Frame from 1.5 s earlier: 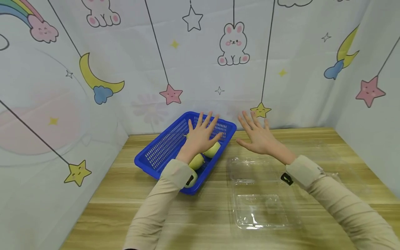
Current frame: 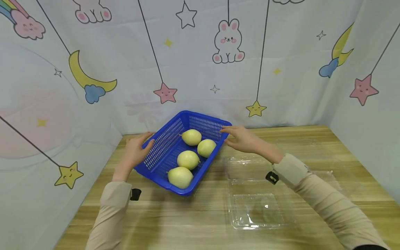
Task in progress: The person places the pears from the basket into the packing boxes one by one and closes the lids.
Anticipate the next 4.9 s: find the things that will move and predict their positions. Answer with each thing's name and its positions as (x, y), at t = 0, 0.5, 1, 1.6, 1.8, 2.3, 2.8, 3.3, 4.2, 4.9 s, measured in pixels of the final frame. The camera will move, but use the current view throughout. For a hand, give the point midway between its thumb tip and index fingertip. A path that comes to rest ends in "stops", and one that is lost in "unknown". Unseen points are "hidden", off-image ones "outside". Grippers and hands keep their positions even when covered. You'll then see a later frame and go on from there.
large yellow-green pear: (181, 177) (181, 177) (181, 177) (181, 177) (181, 177) (181, 177) (177, 177) (177, 177) (176, 177) (173, 170)
left hand: (151, 136) (139, 142) (140, 148) (145, 149) (149, 148) stops
right hand: (219, 136) (212, 140) (203, 143) (182, 159) (178, 165) (174, 173) (175, 176) (174, 178) (173, 177) (171, 172)

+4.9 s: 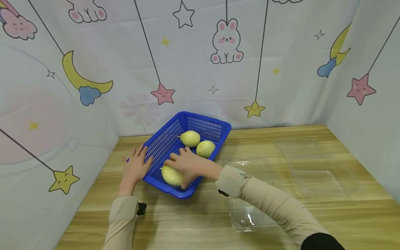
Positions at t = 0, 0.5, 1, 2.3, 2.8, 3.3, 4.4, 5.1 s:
large yellow-green pear: (174, 174) (184, 165) (205, 163) (246, 196) (247, 200) (249, 206) (250, 210) (250, 210)
right hand: (170, 175) (181, 166) (202, 164) (241, 194) (242, 198) (243, 205) (238, 201) (215, 167)

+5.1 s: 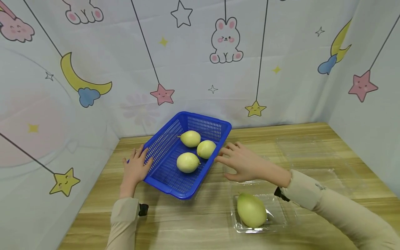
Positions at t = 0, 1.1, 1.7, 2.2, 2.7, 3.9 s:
right hand: (215, 168) (191, 156) (185, 153) (183, 155) (183, 156) (180, 163)

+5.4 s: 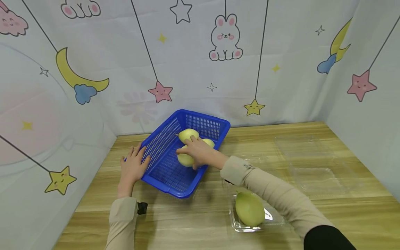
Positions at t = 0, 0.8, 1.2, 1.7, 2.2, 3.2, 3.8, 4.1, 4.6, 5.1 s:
round pale yellow pear: (188, 156) (204, 147) (224, 154) (253, 165) (270, 172) (272, 194) (271, 197) stops
right hand: (182, 160) (200, 153) (219, 160) (247, 169) (262, 175) (263, 196) (262, 199) (261, 198) (261, 187) (260, 168)

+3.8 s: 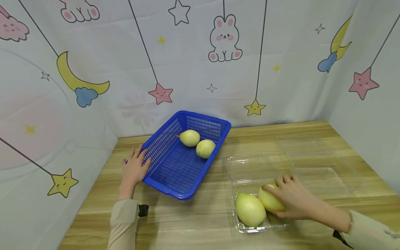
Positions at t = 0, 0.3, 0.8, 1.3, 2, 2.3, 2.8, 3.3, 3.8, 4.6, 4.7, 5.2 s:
right hand: (263, 199) (263, 199) (262, 188) (262, 168) (272, 162) (273, 164) (272, 163) (274, 163) (274, 164) (281, 153) (281, 152) (288, 156)

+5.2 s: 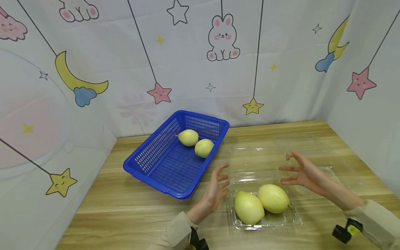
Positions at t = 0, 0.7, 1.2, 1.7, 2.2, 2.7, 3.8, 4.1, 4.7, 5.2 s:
left hand: (220, 165) (225, 173) (228, 181) (228, 189) (228, 196) (227, 202) (232, 212) stops
right hand: (285, 155) (289, 168) (290, 181) (295, 196) (294, 205) (292, 212) (292, 218) stops

